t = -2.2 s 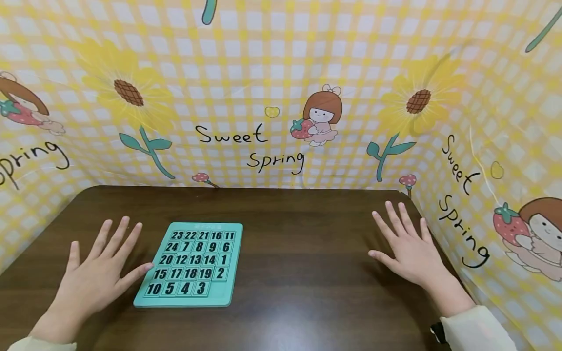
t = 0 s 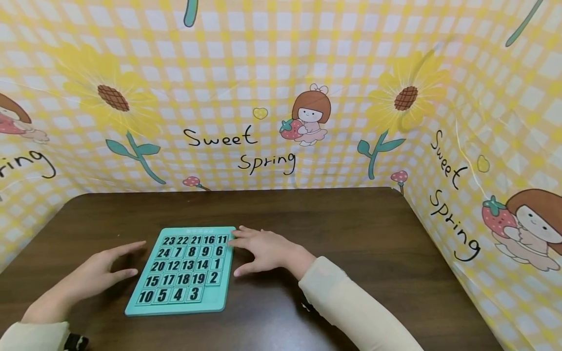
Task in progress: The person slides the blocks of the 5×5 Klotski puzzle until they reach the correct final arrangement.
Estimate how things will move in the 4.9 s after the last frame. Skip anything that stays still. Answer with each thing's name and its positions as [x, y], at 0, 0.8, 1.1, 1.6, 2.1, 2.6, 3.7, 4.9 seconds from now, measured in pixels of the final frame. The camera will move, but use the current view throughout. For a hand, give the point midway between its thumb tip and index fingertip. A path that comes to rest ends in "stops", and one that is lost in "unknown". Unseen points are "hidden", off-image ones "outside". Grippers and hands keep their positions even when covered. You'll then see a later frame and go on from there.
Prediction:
teal sliding number puzzle board: [182, 269] [183, 269] [184, 269] [192, 269] [206, 267] [220, 267] [259, 265] [277, 263]
left hand: [138, 256] [146, 262] [146, 264] [155, 265] [169, 265] [182, 266] [215, 265] [234, 261]

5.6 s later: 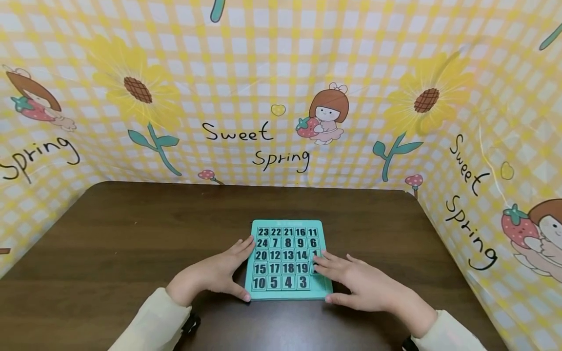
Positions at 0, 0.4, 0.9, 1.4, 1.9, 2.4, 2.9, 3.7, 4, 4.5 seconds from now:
right hand: [309, 280] [299, 299] [303, 303] [312, 304] [310, 302] [286, 304] [292, 306] [294, 297] [278, 302] [278, 304]

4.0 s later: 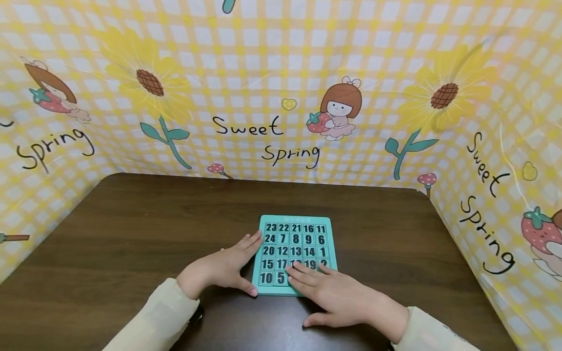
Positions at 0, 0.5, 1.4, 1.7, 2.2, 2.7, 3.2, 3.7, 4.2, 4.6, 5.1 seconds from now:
right hand: [285, 298] [284, 300] [276, 301] [266, 300] [276, 301] [279, 296] unknown

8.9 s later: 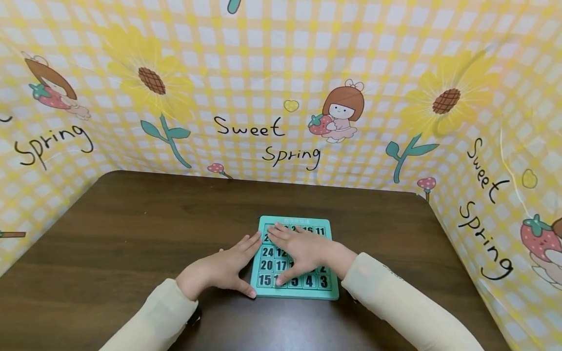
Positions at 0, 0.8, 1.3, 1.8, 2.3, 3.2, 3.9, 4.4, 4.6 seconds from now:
right hand: [261, 255] [272, 243] [264, 243] [270, 240] [283, 239] unknown

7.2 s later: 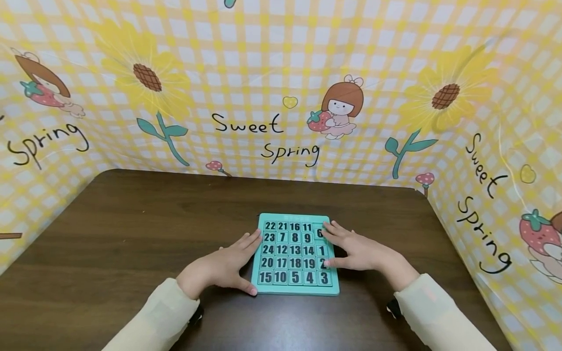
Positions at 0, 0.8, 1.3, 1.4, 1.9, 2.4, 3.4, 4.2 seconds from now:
right hand: [312, 245] [313, 243] [319, 265] [318, 266] unknown

